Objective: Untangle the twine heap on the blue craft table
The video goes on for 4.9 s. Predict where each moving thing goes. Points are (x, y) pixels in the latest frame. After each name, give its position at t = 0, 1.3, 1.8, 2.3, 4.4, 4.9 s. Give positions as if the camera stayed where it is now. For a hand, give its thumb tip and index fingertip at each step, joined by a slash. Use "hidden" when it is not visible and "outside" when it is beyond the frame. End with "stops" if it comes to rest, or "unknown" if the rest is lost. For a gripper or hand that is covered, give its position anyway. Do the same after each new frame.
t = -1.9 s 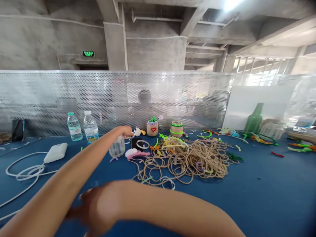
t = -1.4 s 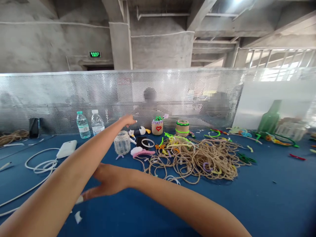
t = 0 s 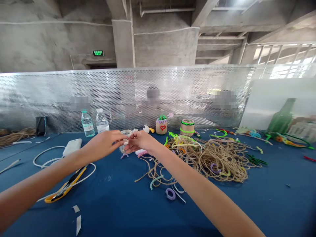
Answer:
tangled heap of tan twine: (213, 160) (213, 160) (209, 166) (212, 174) (203, 167) (205, 165)
short piece of tan twine: (141, 178) (139, 169) (93, 182) stops
left hand: (125, 140)/(128, 140) (140, 159)/(140, 161) (85, 121)/(93, 123) (109, 140)/(112, 126) unknown
right hand: (126, 143)/(127, 144) (152, 167)/(148, 150) (178, 141)/(177, 145) (169, 142)/(169, 146) (192, 141)/(185, 129) (167, 165)/(164, 159)

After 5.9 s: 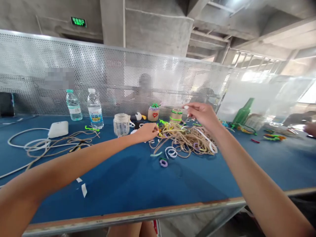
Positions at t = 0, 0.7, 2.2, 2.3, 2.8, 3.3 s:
left hand: (161, 134)/(160, 129) (121, 65)/(128, 71) (152, 103)/(152, 109) (163, 103)/(163, 110) (144, 98)/(143, 101) (162, 110)/(159, 109)
right hand: (181, 108)/(180, 109) (191, 136)/(189, 138) (196, 109)/(197, 102) (177, 110)/(177, 102) (211, 106)/(207, 112) (213, 100)/(207, 102)

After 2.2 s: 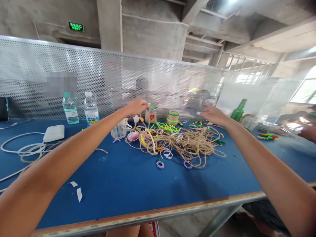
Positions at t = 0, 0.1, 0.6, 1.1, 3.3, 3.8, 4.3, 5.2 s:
tangled heap of tan twine: (185, 142) (186, 143) (187, 141) (187, 142) hidden (209, 156) (196, 159) (176, 152)
left hand: (148, 106)/(148, 112) (159, 106)/(159, 112) (140, 101)/(139, 104) (157, 112)/(154, 111) unknown
right hand: (191, 111)/(191, 104) (172, 112)/(172, 104) (205, 108)/(202, 113) (206, 101)/(201, 104) unknown

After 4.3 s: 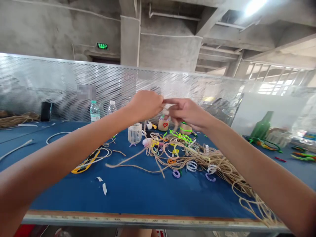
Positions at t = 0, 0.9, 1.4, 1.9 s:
tangled heap of tan twine: (217, 165) (205, 162) (194, 154) (204, 156)
left hand: (165, 108)/(158, 112) (172, 122)/(171, 121) (142, 109)/(143, 114) (138, 117)/(139, 120)
right hand: (158, 115)/(153, 105) (165, 111)/(166, 114) (190, 97)/(195, 100) (170, 130)/(171, 128)

